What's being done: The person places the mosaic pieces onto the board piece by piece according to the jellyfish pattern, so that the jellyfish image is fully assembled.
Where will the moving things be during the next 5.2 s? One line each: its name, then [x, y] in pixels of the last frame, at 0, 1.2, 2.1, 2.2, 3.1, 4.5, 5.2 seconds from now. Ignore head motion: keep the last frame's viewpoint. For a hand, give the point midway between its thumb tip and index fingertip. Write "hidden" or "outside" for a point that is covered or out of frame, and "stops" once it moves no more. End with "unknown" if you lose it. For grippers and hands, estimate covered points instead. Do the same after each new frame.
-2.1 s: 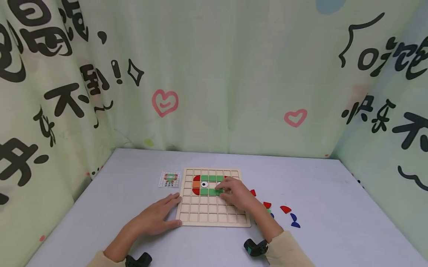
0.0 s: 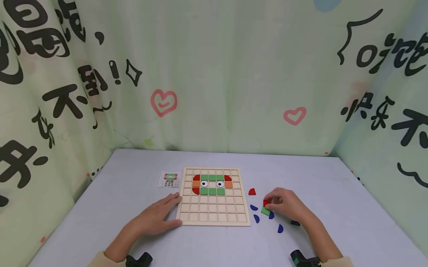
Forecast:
red quarter-circle piece: [266, 202] [253, 198] [236, 194] [235, 194] [230, 193] stops
right hand: [268, 202] [254, 197] [238, 194] [237, 194] [235, 190] [255, 190] [256, 191]

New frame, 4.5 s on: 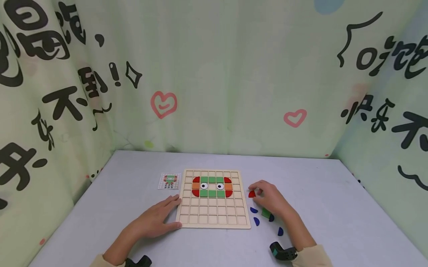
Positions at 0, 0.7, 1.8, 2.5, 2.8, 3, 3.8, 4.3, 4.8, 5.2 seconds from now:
red quarter-circle piece: [252, 194] [251, 194] [218, 199] [204, 202] stops
right hand: [255, 192] [256, 193] [226, 198] [212, 201] [211, 201] [210, 201] [238, 201] [261, 205] [269, 212] [268, 210]

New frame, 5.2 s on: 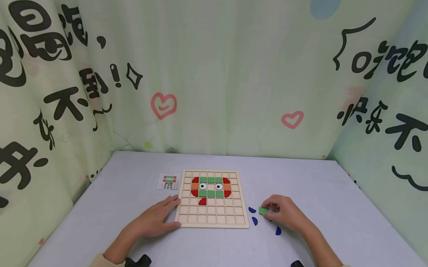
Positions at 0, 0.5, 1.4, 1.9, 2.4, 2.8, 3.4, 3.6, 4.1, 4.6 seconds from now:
green square piece: [263, 211] [250, 204] [218, 202] [210, 201] stops
red quarter-circle piece: [283, 210] [283, 210] [283, 210] [283, 210] [283, 210] [283, 210] [283, 210] [283, 210] [282, 211] [269, 206]
right hand: [266, 210] [254, 204] [225, 202] [217, 201] [226, 200] [245, 200] [272, 203] [279, 206] [282, 209] [272, 205]

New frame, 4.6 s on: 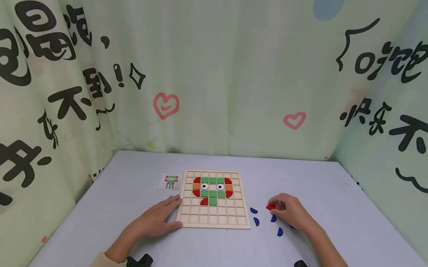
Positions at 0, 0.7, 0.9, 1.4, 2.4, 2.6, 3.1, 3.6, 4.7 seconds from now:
red quarter-circle piece: [271, 207] [261, 205] [259, 204] [257, 203] [241, 200] [233, 201] [223, 202] stops
right hand: [274, 206] [263, 205] [262, 204] [259, 202] [244, 200] [237, 201] [229, 201] [229, 199] [239, 200]

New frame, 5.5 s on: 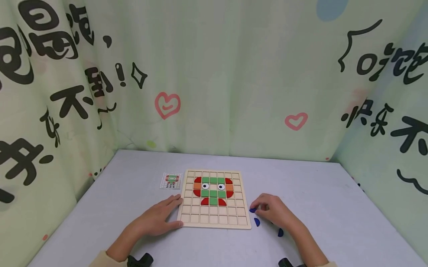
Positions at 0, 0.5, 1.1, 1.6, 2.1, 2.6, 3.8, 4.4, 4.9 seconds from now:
blue semicircle piece: [253, 210] [255, 209] [255, 206] [254, 205] [244, 206] [231, 207] [224, 210] stops
right hand: [258, 208] [256, 207] [257, 205] [256, 204] [247, 206] [235, 207] [229, 207] [251, 207] [259, 219]

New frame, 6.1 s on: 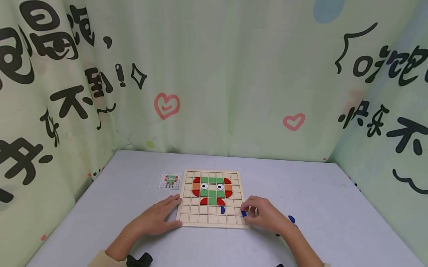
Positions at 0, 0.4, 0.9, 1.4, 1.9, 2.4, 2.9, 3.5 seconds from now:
blue semicircle piece: [244, 214] [233, 211] [227, 216] [224, 218] stops
right hand: [248, 213] [237, 211] [231, 216] [229, 216] [229, 215] [249, 207] [271, 213] [274, 218]

